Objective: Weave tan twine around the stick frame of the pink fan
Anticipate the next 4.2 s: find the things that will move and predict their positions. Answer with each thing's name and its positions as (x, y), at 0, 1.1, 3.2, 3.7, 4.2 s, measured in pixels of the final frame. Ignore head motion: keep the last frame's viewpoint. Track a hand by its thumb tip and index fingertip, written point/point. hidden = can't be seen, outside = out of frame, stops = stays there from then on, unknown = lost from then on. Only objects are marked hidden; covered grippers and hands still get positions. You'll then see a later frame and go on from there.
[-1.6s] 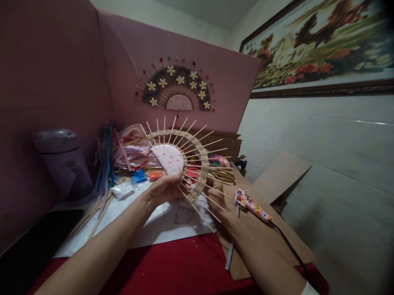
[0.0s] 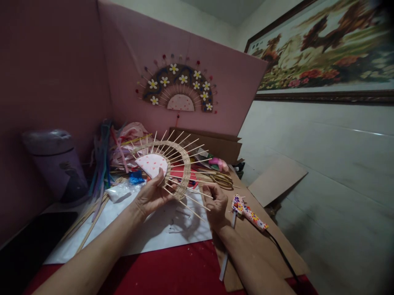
left hand: (165, 171)/(168, 175) (159, 167)/(163, 170) (184, 193)/(193, 190) (182, 189)/(187, 189) (177, 189)/(184, 186)
right hand: (204, 188)/(202, 190) (215, 189)/(213, 192) unknown

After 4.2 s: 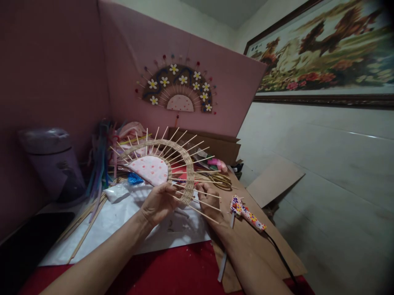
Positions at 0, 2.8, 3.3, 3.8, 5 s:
pink fan with stick frame: (160, 169) (176, 176) (175, 175) (174, 173) (173, 176)
left hand: (176, 190)/(183, 186) (180, 202)/(192, 190) (180, 202)/(191, 193) (179, 200)/(189, 189) (170, 197)/(182, 189)
right hand: (197, 185)/(194, 187) (203, 180)/(200, 181) (204, 180)/(200, 181) (205, 179)/(204, 180) (220, 174)/(220, 179)

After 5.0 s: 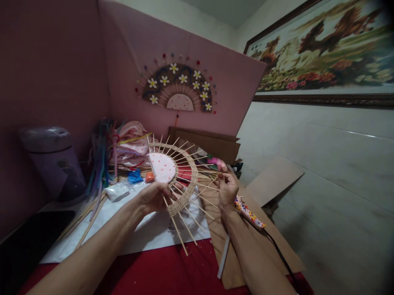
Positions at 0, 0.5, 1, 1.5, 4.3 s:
pink fan with stick frame: (172, 175) (178, 178) (181, 178) (180, 176) (184, 200)
left hand: (170, 196)/(181, 188) (171, 199)/(185, 193) stops
right hand: (219, 172)/(219, 178) (210, 176)/(210, 179) (210, 176)/(207, 178) (210, 177)/(208, 180) (200, 179)/(197, 188)

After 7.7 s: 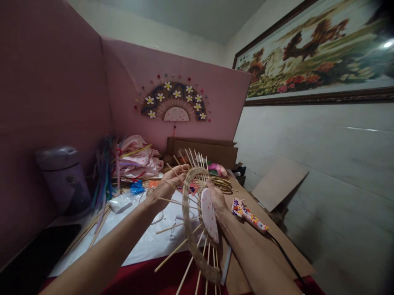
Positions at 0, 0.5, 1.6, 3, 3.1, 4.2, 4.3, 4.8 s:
pink fan with stick frame: hidden (184, 224) (191, 221) (189, 225) stops
left hand: (189, 173)/(190, 167) (175, 185)/(174, 183) (168, 186)/(170, 181) (169, 182)/(166, 184) (170, 181)/(163, 187) (170, 185)/(164, 189) (171, 184)/(166, 188) (167, 187)/(168, 186)

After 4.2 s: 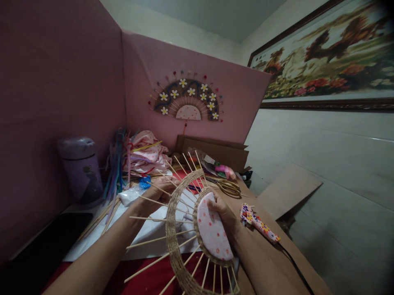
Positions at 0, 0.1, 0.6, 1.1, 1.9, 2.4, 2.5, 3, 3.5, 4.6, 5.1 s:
pink fan with stick frame: (197, 228) (197, 227) (198, 226) (198, 225) (197, 227) (199, 223) (199, 222) (201, 221) stops
left hand: (182, 184)/(176, 187) (183, 182)/(177, 186) (178, 185)/(179, 184) (179, 187)/(177, 186) (178, 188)/(175, 188) (179, 188)/(177, 189) (179, 187)/(176, 191) (170, 174)/(170, 182) (165, 174)/(166, 177) (166, 171)/(165, 174) (162, 168)/(161, 174)
right hand: (207, 201)/(207, 192) (207, 200)/(206, 191) (208, 198)/(207, 196) (208, 194)/(208, 198) (203, 199)/(204, 200) (206, 194)/(208, 195) (206, 194)/(208, 194) (207, 194)/(210, 193) (207, 193)/(209, 193) (207, 192)/(210, 191) (207, 192)/(212, 190)

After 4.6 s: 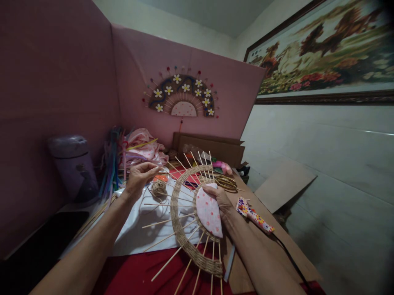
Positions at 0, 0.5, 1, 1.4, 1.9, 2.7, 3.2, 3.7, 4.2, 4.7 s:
left hand: (161, 168)/(160, 170) (156, 165)/(156, 171) (157, 167)/(156, 174) (159, 167)/(156, 175) (160, 179)/(155, 182) (163, 185)/(165, 185) (159, 176)/(159, 182) (159, 175)/(155, 180) (162, 175)/(158, 177) (164, 174)/(161, 176)

